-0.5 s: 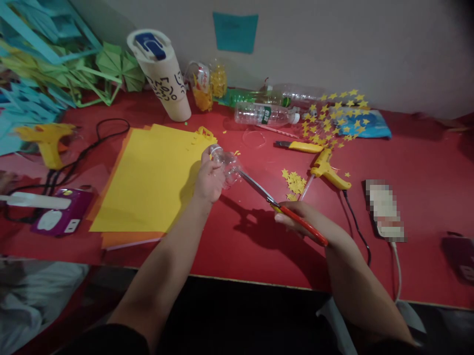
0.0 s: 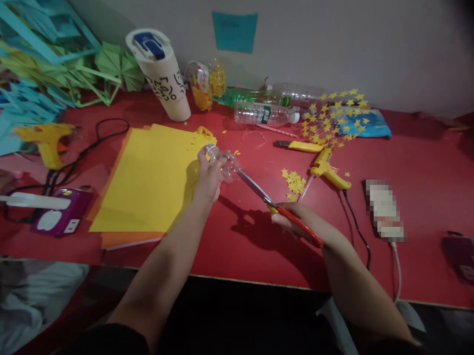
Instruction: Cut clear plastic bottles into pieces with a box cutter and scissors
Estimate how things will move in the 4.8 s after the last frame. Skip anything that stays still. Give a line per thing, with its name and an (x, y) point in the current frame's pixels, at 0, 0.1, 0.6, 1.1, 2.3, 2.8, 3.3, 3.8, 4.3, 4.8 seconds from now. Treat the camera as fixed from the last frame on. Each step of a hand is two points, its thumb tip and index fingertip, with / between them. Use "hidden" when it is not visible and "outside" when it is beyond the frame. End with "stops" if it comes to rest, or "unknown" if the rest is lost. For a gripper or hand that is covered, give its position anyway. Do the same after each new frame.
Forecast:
clear cut plastic bottle top: (223, 163) (222, 163) (220, 162) hidden (220, 161) (224, 162) (229, 163) (228, 163) (232, 165) (233, 166)
red-handled scissors: (276, 207) (272, 207) (269, 209) (268, 208) (266, 208) (267, 208) (268, 206) stops
right hand: (265, 218)/(284, 224) (261, 221)/(281, 225) (256, 221)/(278, 225) (257, 221)/(277, 226) (254, 217)/(271, 226) (252, 216)/(269, 226) (254, 213)/(269, 224) (253, 212)/(268, 223) stops

